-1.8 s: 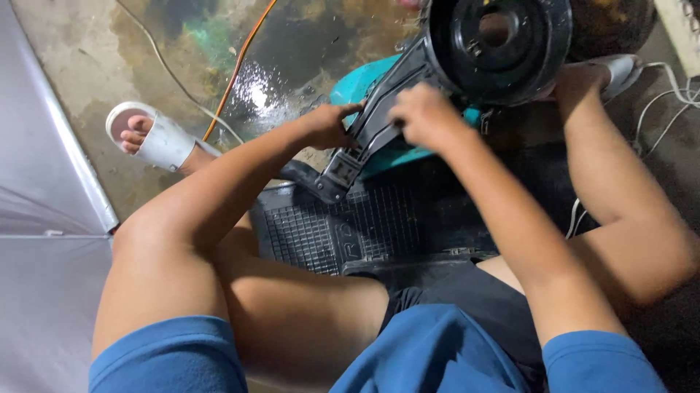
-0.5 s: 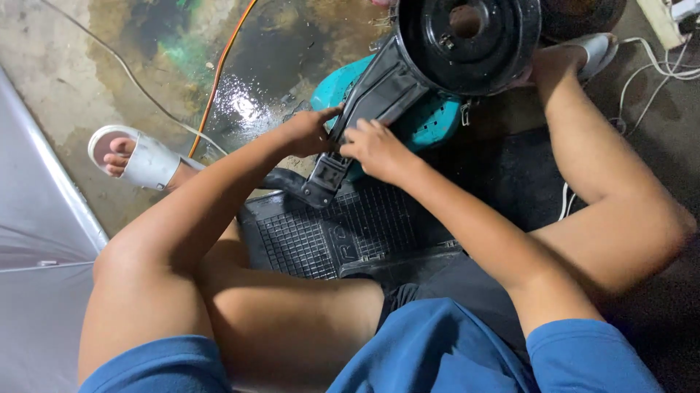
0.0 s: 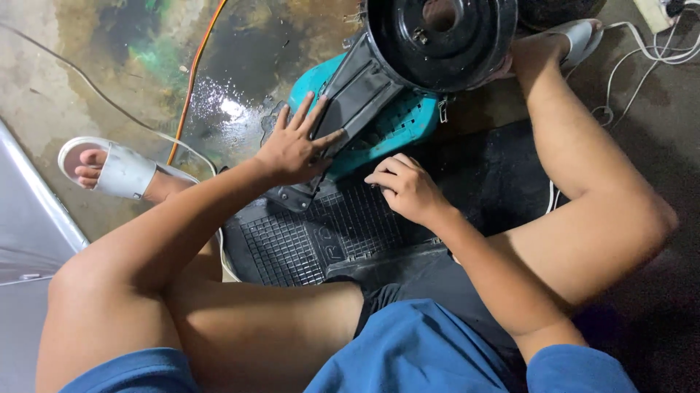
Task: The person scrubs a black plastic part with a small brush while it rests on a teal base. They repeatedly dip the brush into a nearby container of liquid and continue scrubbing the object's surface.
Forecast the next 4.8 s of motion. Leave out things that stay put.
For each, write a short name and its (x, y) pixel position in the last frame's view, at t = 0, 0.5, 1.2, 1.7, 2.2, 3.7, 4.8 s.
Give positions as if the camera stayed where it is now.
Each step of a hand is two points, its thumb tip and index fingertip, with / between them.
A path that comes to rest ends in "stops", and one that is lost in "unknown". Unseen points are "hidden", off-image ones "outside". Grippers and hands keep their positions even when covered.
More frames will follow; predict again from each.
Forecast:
small dark scrubbing brush: (380, 186) (390, 175) (373, 120) (374, 108) (349, 130) (359, 110) (362, 111)
left hand: (328, 160)/(342, 131) (370, 144)/(377, 100) (322, 168)/(338, 130) (311, 166)/(330, 129) (307, 152)/(323, 111) stops
right hand: (385, 181)/(371, 186) (389, 175)/(379, 171) (383, 112)/(367, 119) (381, 104)/(370, 106) (356, 132)/(345, 129) (364, 106)/(358, 111) (373, 111)/(360, 113)

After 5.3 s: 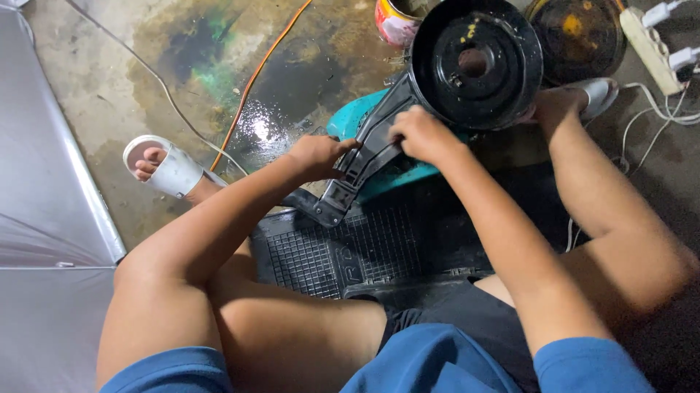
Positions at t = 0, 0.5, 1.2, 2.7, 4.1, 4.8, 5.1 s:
small dark scrubbing brush: (398, 139) (390, 149) (382, 151) (392, 139) (389, 148) (400, 137) (399, 139)
right hand: (406, 140)/(394, 143) (396, 149)/(388, 155) (386, 151)/(379, 157) (393, 143)/(386, 144) (389, 150)/(386, 154) (400, 140)/(394, 145) (398, 141)/(393, 145)

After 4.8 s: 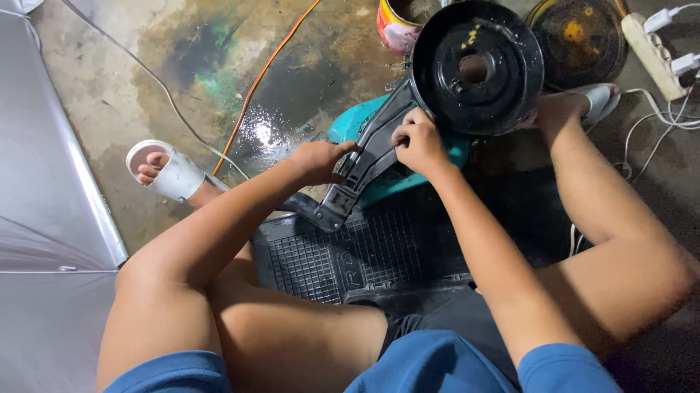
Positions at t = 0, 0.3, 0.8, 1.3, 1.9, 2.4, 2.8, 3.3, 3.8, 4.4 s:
small dark scrubbing brush: (402, 141) (402, 143) (386, 158) (397, 148) (399, 147) (396, 147) (397, 146) (390, 155) (382, 160) (390, 152)
right hand: (403, 144)/(397, 149) (401, 144)/(396, 148) (387, 158)/(382, 163) (399, 147)/(391, 153) (400, 145)/(391, 151) (397, 147)/(390, 153) (399, 147)/(390, 150) (391, 154)/(383, 159) (386, 159)/(380, 164) (392, 152)/(384, 156)

